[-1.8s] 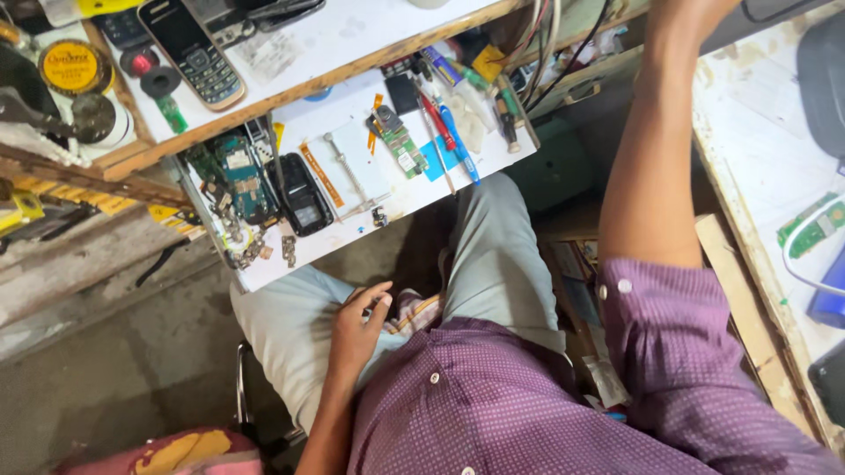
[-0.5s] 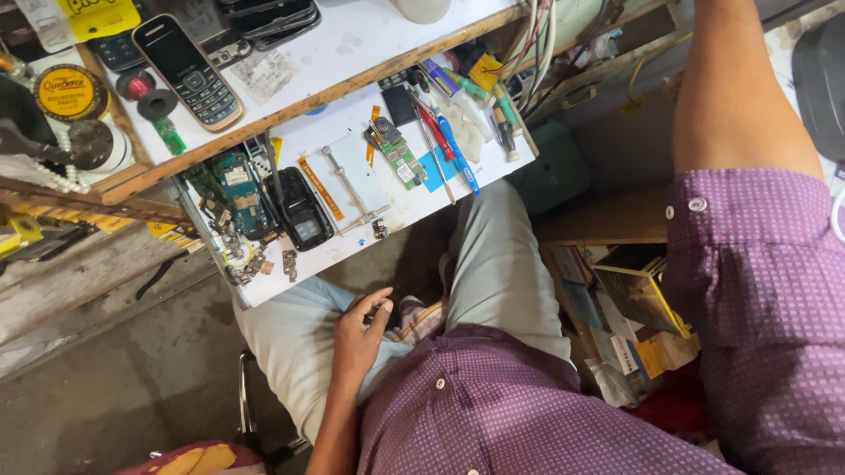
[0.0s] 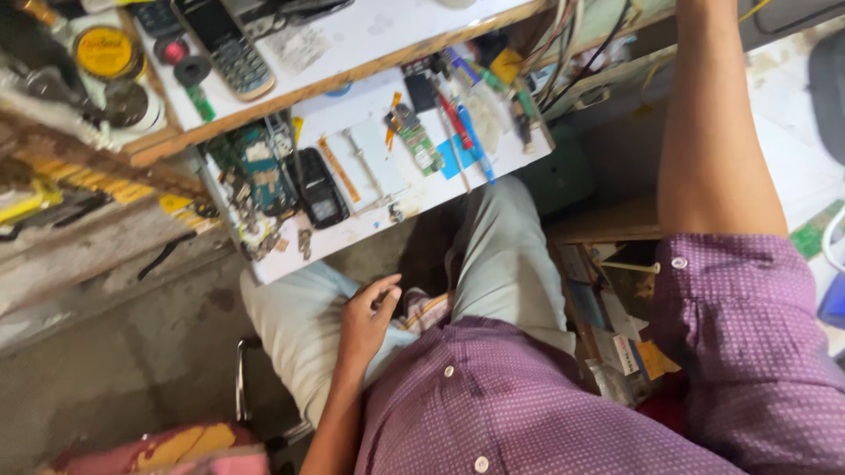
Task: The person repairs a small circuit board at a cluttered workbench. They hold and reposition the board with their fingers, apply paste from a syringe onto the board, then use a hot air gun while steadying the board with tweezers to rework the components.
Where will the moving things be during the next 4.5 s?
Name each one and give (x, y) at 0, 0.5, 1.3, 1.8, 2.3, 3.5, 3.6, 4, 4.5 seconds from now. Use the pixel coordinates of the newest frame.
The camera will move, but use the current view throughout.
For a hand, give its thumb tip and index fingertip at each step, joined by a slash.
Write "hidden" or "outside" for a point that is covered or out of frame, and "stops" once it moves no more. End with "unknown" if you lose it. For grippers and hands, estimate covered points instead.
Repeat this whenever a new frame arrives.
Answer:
black and yellow hot air gun: hidden hidden (622, 173) (542, 211) (569, 214) (555, 250) (560, 254) stops
left hand: (396, 290)/(396, 274) (393, 293)/(392, 277) (499, 274)/(493, 239) (553, 240)/(537, 213) (565, 226)/(573, 240) (343, 247)/(369, 205) (342, 248)/(370, 205) (340, 249)/(371, 206) (349, 245)/(391, 212)
right hand: outside (647, 50)/(654, 42) (605, 232)/(617, 196) (553, 280)/(568, 256) (553, 280)/(611, 204) (575, 268)/(560, 228) (572, 272)/(560, 230) (571, 275)/(564, 236) (568, 276)/(567, 236)

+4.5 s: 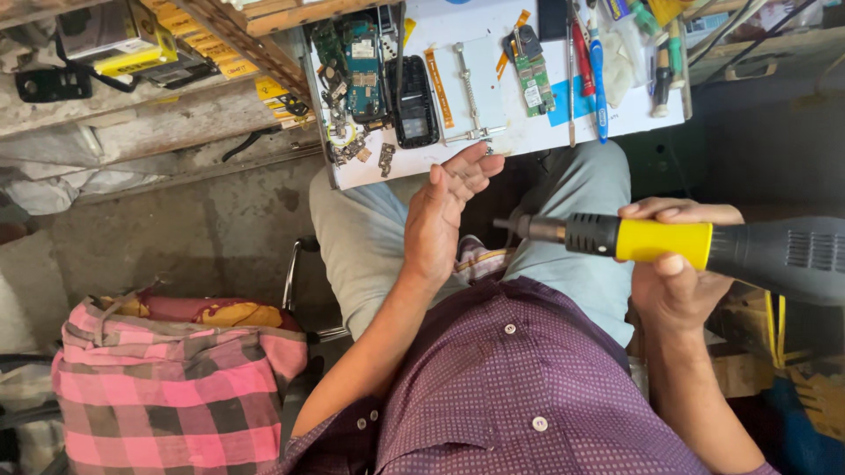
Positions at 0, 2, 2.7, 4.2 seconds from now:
black and yellow hot air gun: (664, 243) (793, 244) (707, 229) (637, 215)
metal tweezers: hidden hidden (363, 214) (411, 273)
left hand: (432, 171)/(482, 147) (616, 23)/(626, 5) (396, 209)/(391, 192) (419, 261)/(432, 241)
right hand: (672, 264)/(681, 220) (789, 255)/(825, 237) (704, 241)/(726, 211) (607, 240)/(659, 198)

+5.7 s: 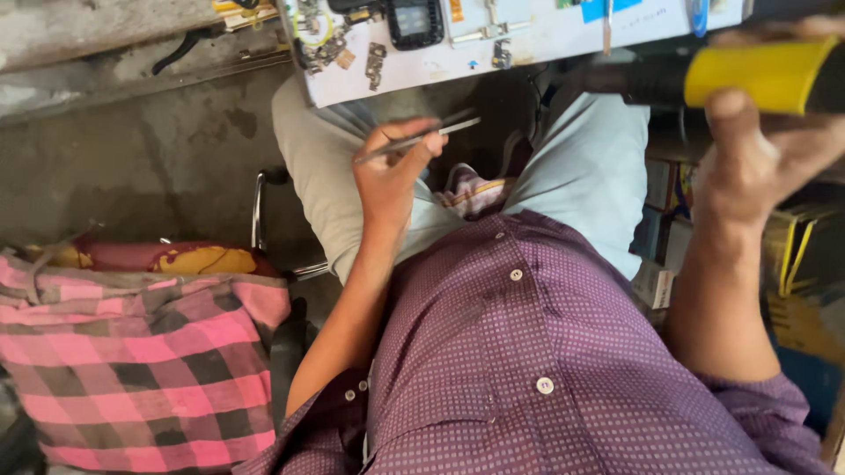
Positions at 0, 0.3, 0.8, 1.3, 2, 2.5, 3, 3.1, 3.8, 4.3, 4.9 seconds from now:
black and yellow hot air gun: (757, 77) (694, 56) (578, 64) (676, 69) (646, 77) (635, 73) (635, 69) (638, 68) (635, 71) (568, 120) (572, 131)
metal tweezers: (417, 139) (419, 103) (437, 96) (435, 94) (435, 96) (436, 95) (437, 95) (436, 95) (434, 94) (426, 92) (423, 92)
left hand: (434, 141)/(426, 125) (442, 100)/(423, 91) (461, 93)/(443, 88) (462, 94)/(443, 84) (459, 93)/(443, 85) (461, 94)/(445, 84) (462, 95)/(449, 83) (461, 96)/(448, 82) (461, 97)/(447, 83) (452, 94)/(439, 81) (447, 95)/(433, 81)
right hand: (710, 96)/(789, 39) (673, 74)/(761, 41) (644, 71)/(693, 45) (651, 84)/(733, 50) (630, 104)/(707, 73) (622, 100)/(697, 65) (619, 90)/(685, 55) (619, 88)/(678, 49) (619, 94)/(680, 62) (538, 131)/(571, 99) (544, 143)/(586, 116)

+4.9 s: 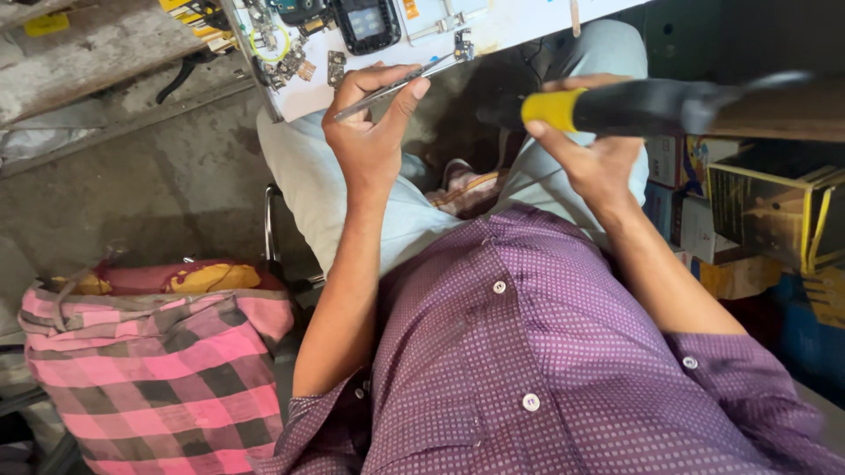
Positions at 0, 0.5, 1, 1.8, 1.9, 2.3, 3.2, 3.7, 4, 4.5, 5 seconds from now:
black and yellow hot air gun: (561, 110) (601, 134) (633, 78) (637, 24) (640, 21) (650, 26) (644, 36) (641, 37) (640, 38) (643, 36) (645, 33)
metal tweezers: (396, 87) (395, 85) (404, 81) (406, 80) (406, 80) (403, 77) (406, 75) (410, 63) (411, 65) (411, 69) (403, 70)
left hand: (422, 87)/(405, 74) (423, 83)/(407, 72) (430, 79)/(413, 69) (434, 78)/(418, 67) (434, 78)/(417, 67) (430, 74)/(414, 67) (427, 71)/(413, 65) (435, 56)/(420, 51) (439, 56)/(422, 53) (438, 62)/(421, 58) (425, 60)/(408, 61)
right hand: (533, 125)/(574, 91) (565, 144)/(645, 100) (591, 100)/(681, 49) (608, 48)/outside (611, 46)/outside (619, 54)/(689, 2) (614, 56)/(681, 13) stops

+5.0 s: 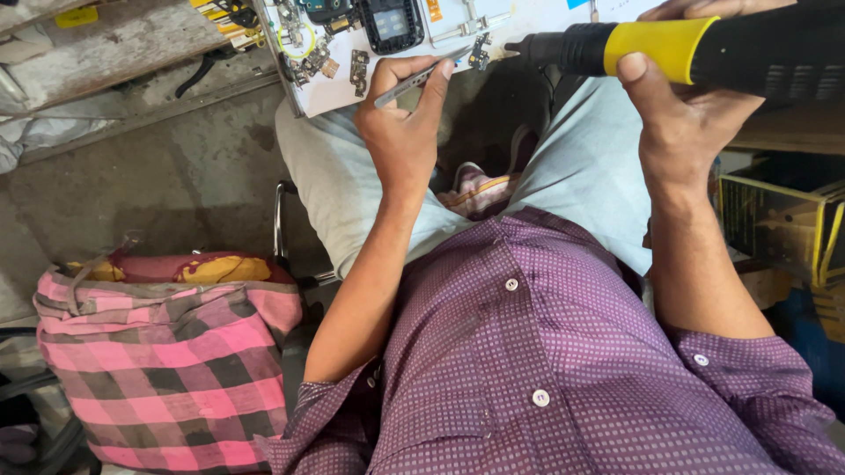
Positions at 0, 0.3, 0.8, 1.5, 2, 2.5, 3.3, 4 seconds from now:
black and yellow hot air gun: (657, 49) (661, 50) (666, 51) (664, 53) (665, 53) (665, 55) (673, 58) (670, 65)
metal tweezers: (424, 75) (412, 77) (405, 61) (411, 70) (411, 73) (410, 74) (430, 112) (427, 99)
small dark circuit board: (479, 53) (480, 53) (479, 53) (485, 59) (490, 58) (491, 58) stops
left hand: (445, 67)/(429, 67) (436, 65)/(423, 60) (428, 49)/(417, 49) (428, 61)/(420, 60) (430, 65)/(419, 63) (429, 66)/(421, 64) (438, 107)/(433, 106) (437, 92)/(431, 87)
right hand: (628, 68)/(694, 32) (630, 66)/(695, 31) (634, 68)/(697, 34) (632, 71)/(696, 35) (632, 73)/(698, 36) (632, 76)/(698, 39) (640, 76)/(703, 43) (639, 82)/(703, 49)

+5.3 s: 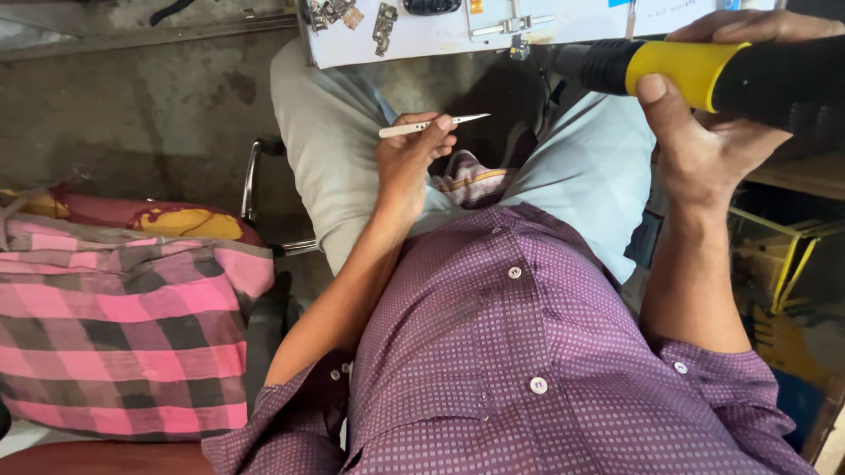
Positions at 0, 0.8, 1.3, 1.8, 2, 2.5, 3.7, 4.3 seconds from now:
black and yellow hot air gun: (684, 74) (669, 65) (687, 59) (678, 56) (682, 51) (683, 41) (679, 31) (680, 33)
right hand: (647, 91)/(736, 51) (636, 79)/(723, 34) (652, 78)/(735, 36) (647, 74)/(719, 35) (646, 69)/(716, 30) (652, 71)/(737, 25) (662, 69)/(775, 5) (666, 68)/(780, 3)

